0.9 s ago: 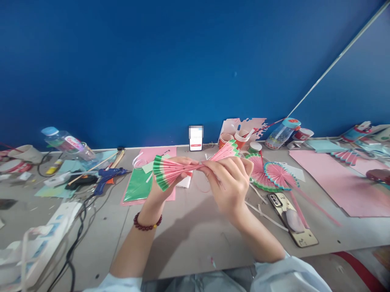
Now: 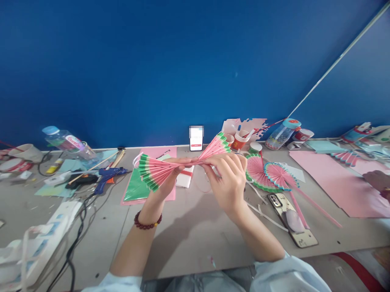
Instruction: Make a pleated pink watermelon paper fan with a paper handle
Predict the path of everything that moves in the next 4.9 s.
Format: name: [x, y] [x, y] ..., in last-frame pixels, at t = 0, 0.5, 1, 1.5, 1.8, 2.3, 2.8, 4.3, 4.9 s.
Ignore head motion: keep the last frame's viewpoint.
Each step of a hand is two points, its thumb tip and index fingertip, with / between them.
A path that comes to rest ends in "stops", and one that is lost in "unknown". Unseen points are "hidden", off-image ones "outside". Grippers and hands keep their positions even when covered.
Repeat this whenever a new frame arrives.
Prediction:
pleated pink and green watermelon paper: [186, 163] [181, 167] [180, 169] [178, 168] [177, 167] [172, 168] [171, 168] [165, 162] [167, 151]
left hand: [185, 166]/[192, 162] [192, 178]/[195, 160] [195, 171]/[198, 161] [191, 165]/[194, 160] [189, 163]/[193, 160] [186, 164]/[191, 160] [195, 167]/[197, 157] [183, 163]/[185, 161] [183, 156]/[184, 154]
right hand: [207, 161]/[205, 166] [204, 163]/[203, 169] [203, 164]/[201, 169] [207, 160]/[205, 164] [205, 160]/[206, 163] [206, 160]/[208, 160] [204, 159]/[207, 159] [208, 158]/[211, 153] [202, 160]/[201, 162]

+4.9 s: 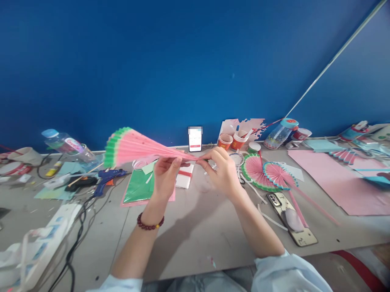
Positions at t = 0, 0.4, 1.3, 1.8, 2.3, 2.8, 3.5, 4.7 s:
pleated pink and green watermelon paper: [166, 152] [178, 159] [194, 187] [189, 186] [188, 190] [195, 201] [177, 199] [193, 200]
left hand: [181, 157]/[182, 155] [189, 164]/[188, 165] [198, 189]/[196, 192] [191, 185]/[193, 186] [185, 184]/[185, 185] [191, 187]/[193, 186] [179, 185]/[183, 187] [193, 186]/[195, 188]
right hand: [200, 161]/[199, 162] [195, 178]/[198, 170] [200, 195]/[198, 196] [196, 196]/[195, 196] [196, 199]/[195, 203] [191, 204]/[192, 210] [221, 170]/[221, 171] [202, 191]/[197, 197]

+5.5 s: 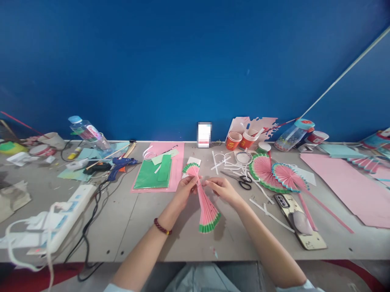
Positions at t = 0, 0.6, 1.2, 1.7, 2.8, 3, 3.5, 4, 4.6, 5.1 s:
pleated pink and green watermelon paper: [200, 190] [200, 187] [202, 190] [202, 189] [205, 185] [206, 185] [205, 184] [205, 182] [198, 182] [199, 193]
left hand: [198, 176]/[201, 178] [197, 176]/[202, 175] [201, 179]/[199, 183] [200, 178]/[199, 182] [205, 184]/[203, 183] [205, 185]/[202, 185] [205, 183]/[203, 184] [202, 184]/[205, 184] [200, 179]/[201, 180] [201, 193]/[200, 197]
right hand: [205, 182]/[203, 188] [204, 186]/[207, 190] [203, 187]/[206, 190] [202, 187]/[208, 191] [205, 181]/[207, 186] [206, 181]/[207, 185] [207, 181]/[210, 186] [208, 180]/[210, 186] [205, 181]/[205, 185] [212, 179]/[213, 184]

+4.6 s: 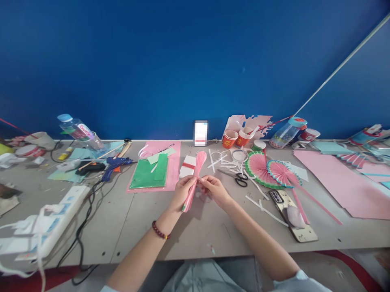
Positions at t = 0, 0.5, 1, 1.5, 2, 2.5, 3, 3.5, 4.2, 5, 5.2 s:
pleated pink and green watermelon paper: [195, 181] [196, 191] [198, 201] [192, 193] [183, 181] [189, 177] [186, 174] [183, 173] [184, 176] [191, 204] [186, 191]
left hand: [197, 177]/[197, 178] [198, 191]/[196, 196] [195, 198]/[196, 205] [189, 193]/[192, 197] [182, 181]/[184, 185] [189, 178]/[192, 179] [188, 175]/[190, 174] [183, 172]/[183, 174] [187, 173]/[186, 175] [188, 203]/[194, 209] [184, 193]/[189, 198]
right hand: [202, 179]/[202, 183] [208, 177]/[210, 182] [204, 180]/[206, 186] [206, 184]/[210, 187] [205, 187]/[206, 190] [198, 196]/[188, 196] [199, 194]/[190, 196] [204, 183]/[198, 187] [211, 172]/[207, 178] [207, 184]/[211, 187] [207, 186]/[210, 190]

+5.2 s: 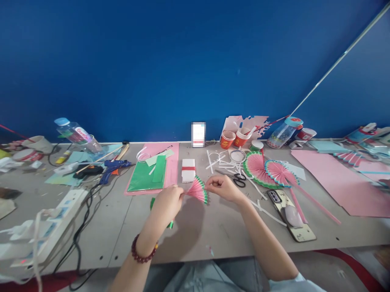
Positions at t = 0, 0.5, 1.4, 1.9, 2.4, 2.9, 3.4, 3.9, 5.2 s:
pleated pink and green watermelon paper: [184, 193] [184, 184] [183, 182] [178, 183] [180, 181] [194, 219] [183, 194] [182, 187] [193, 215]
left hand: [181, 194]/[187, 199] [182, 188]/[186, 182] [185, 184]/[184, 182] [180, 183]/[179, 182] [181, 182]/[180, 180] [192, 221]/[195, 224] [179, 196]/[183, 199] [179, 190]/[183, 189] [194, 213]/[193, 216]
right hand: [204, 187]/[207, 191] [201, 196]/[204, 198] [198, 197]/[192, 199] [199, 192]/[197, 197] [199, 189]/[197, 193] [200, 190]/[205, 192] [200, 192]/[202, 193] [195, 199]/[196, 200] [198, 191]/[200, 195]

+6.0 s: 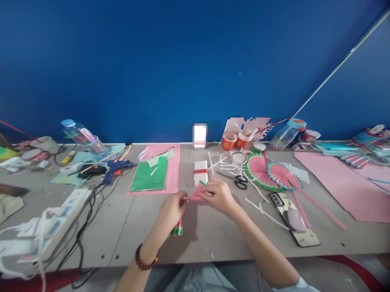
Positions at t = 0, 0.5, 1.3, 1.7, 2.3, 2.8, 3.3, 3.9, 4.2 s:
pleated pink and green watermelon paper: [187, 200] [185, 196] [180, 189] [186, 194] [191, 193] [187, 190] stops

